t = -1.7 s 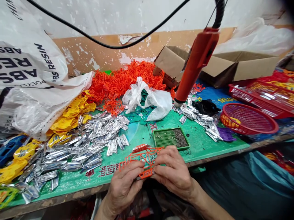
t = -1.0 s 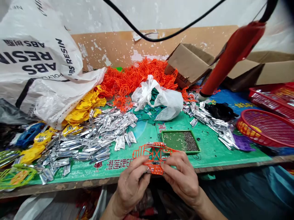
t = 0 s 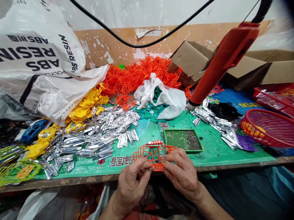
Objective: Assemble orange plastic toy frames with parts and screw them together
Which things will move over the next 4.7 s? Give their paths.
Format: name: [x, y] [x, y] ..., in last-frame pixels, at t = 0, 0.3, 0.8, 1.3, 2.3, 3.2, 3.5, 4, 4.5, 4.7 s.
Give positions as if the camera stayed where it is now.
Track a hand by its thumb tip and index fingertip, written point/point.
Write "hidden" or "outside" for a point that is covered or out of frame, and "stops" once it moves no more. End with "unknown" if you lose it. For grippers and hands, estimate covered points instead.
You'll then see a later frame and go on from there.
orange toy car frame with silver trim: [155, 154] [153, 157] [155, 158] [157, 157] [155, 151] [156, 151] [156, 151] [157, 152] [159, 151] [160, 149]
red electric screwdriver: [221, 64] [221, 64] [221, 64] [221, 64] [205, 97] [200, 99] [200, 100] [206, 96] [236, 84] [239, 91]
left hand: [147, 169]/[148, 160] [150, 170]/[158, 169] [159, 166]/[165, 174] [156, 161]/[160, 160] [158, 151]/[159, 146] [158, 151]/[159, 149] [159, 151]/[159, 147] [160, 151]/[160, 147] [163, 152]/[167, 148] [165, 153]/[169, 152]
right hand: [164, 166]/[162, 166] [161, 168]/[159, 173] [155, 164]/[159, 165] [224, 91]/[228, 75] [178, 112]/[185, 109] [173, 114]/[179, 112] [173, 114]/[179, 113] [176, 113]/[182, 110] [175, 123]/[184, 121] [169, 128]/[179, 127]

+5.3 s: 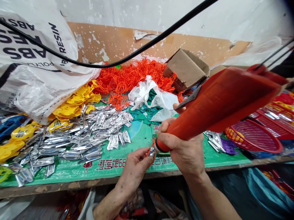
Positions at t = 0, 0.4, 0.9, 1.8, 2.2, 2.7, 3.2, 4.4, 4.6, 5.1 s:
orange toy car frame with silver trim: [152, 153] [151, 155] [151, 158] [146, 150] [147, 149] [148, 147] [149, 146] [155, 135] stops
red electric screwdriver: [211, 107] [214, 109] [217, 115] [194, 105] [192, 106] [190, 106] [203, 102] [226, 101] stops
left hand: [156, 156]/[160, 151] [156, 158]/[160, 152] [157, 159]/[158, 154] [148, 149]/[144, 152] [150, 147]/[146, 150] [151, 146]/[146, 148] [151, 144]/[149, 142] [161, 144]/[164, 148] [162, 145]/[165, 148] [161, 147]/[165, 143]
right hand: [159, 134]/[168, 131] [159, 135]/[168, 133] [158, 140]/[168, 135] [167, 117]/[172, 117] [167, 117]/[172, 118] [165, 118]/[171, 118] [172, 115]/[178, 114] [182, 121]/[188, 122] stops

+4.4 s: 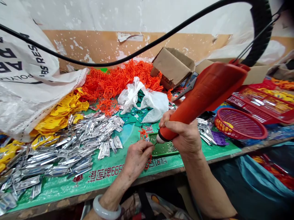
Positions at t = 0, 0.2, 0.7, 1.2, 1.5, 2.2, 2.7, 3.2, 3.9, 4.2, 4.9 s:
orange toy car frame with silver trim: [145, 137] [146, 138] [145, 136] [145, 137] [144, 138] [143, 139] [140, 147] [138, 153] [139, 153] [140, 153] hidden
red electric screwdriver: [200, 99] [201, 99] [199, 100] [199, 99] [205, 100] [203, 98] [202, 93] [181, 101] [176, 106] [175, 106] [185, 102]
left hand: [152, 147]/[156, 150] [153, 147]/[157, 150] [152, 149]/[157, 144] [152, 148]/[155, 150] [150, 148]/[154, 151] [149, 149]/[153, 154] [142, 147]/[145, 140] [140, 150]/[140, 149] [141, 149]/[139, 152] [141, 149]/[139, 151] unknown
right hand: [164, 123]/[171, 123] [165, 123]/[171, 123] [164, 124]/[170, 123] [163, 126]/[168, 124] [163, 128]/[168, 125] [161, 129]/[166, 126] [159, 125]/[164, 124] [140, 138]/[146, 138] [140, 138]/[146, 136] [139, 141]/[146, 139] [140, 137]/[148, 136]

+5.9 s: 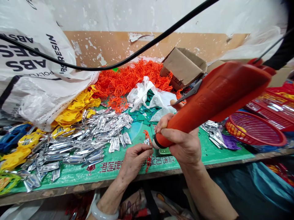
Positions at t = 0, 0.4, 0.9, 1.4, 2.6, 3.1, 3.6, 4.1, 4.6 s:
orange toy car frame with silver trim: [148, 144] [149, 145] [149, 145] [150, 149] [151, 150] [150, 149] [148, 148] [141, 150] [136, 161]
red electric screwdriver: [211, 101] [211, 103] [212, 102] [209, 102] [202, 109] [198, 114] [234, 109] [207, 103] [210, 78]
left hand: [153, 151]/[154, 151] [153, 151]/[154, 151] [154, 151]/[155, 151] [152, 146]/[151, 138] [154, 144]/[155, 142] unknown
right hand: [161, 130]/[168, 128] [162, 131]/[169, 131] [162, 131]/[168, 130] [159, 133]/[168, 133] [153, 140]/[160, 137] [149, 144]/[156, 146] [161, 142]/[169, 139] [171, 120]/[179, 117] [168, 120]/[204, 99]

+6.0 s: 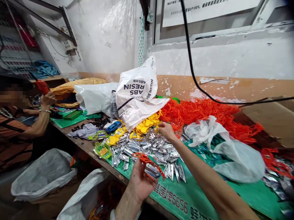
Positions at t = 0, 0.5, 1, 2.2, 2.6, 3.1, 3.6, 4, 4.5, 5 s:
orange toy car frame with silver trim: [149, 167] [178, 196] [197, 203] [205, 176] [201, 176] [200, 177] [211, 181] [192, 213] [195, 217] [196, 218]
yellow toy car hood: [156, 126] [175, 182] [197, 180] [230, 193] [230, 199] [228, 201] [212, 191] [199, 188] [200, 189] [199, 190]
left hand: [147, 154]/[149, 159] [181, 171]/[180, 177] [201, 188]/[198, 183] [204, 194]/[223, 186] [210, 203]/[224, 190] [213, 207]/[222, 192] [213, 204]/[217, 207] [195, 181]/[196, 192] [196, 178]/[200, 190] [199, 183]/[202, 196]
right hand: [156, 126]/[156, 126] [170, 174]/[169, 175] [195, 160]/[192, 164] [232, 218]/[229, 177] outside/[225, 177] outside/[224, 180] [217, 202]/[210, 170] [201, 187]/[193, 176] [204, 185]/[196, 181] [207, 188]/[199, 185]

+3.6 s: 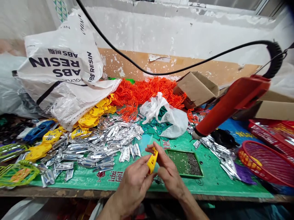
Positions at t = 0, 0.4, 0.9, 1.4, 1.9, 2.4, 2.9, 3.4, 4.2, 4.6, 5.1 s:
orange toy car frame with silver trim: [153, 153] [140, 187] [143, 188] [143, 190] [145, 191] [150, 191] [152, 195] [154, 192] [156, 191] stops
red electric screwdriver: [229, 105] [229, 105] [229, 105] [229, 105] [229, 105] [224, 103] [217, 115] [207, 126] [202, 127] [217, 125] [224, 134]
yellow toy car hood: [153, 161] [146, 161] [147, 162] [147, 163] [147, 162] [152, 164] [156, 168] [156, 165] stops
left hand: [153, 171]/[157, 171] [142, 157]/[145, 166] [143, 155]/[148, 162] [144, 159]/[149, 166] [153, 170]/[154, 170] [154, 167]/[155, 166] [157, 169]/[157, 171] [158, 168]/[159, 169] [160, 167]/[160, 168] stops
right hand: [154, 169]/[152, 143] [146, 161]/[142, 153] [150, 157]/[146, 156] [152, 159]/[147, 158] [152, 162]/[148, 161] [215, 112]/[225, 102] [188, 124]/[192, 118] [181, 129]/[185, 129] [179, 132]/[183, 130] [186, 131]/[189, 131] [183, 146]/[188, 129]

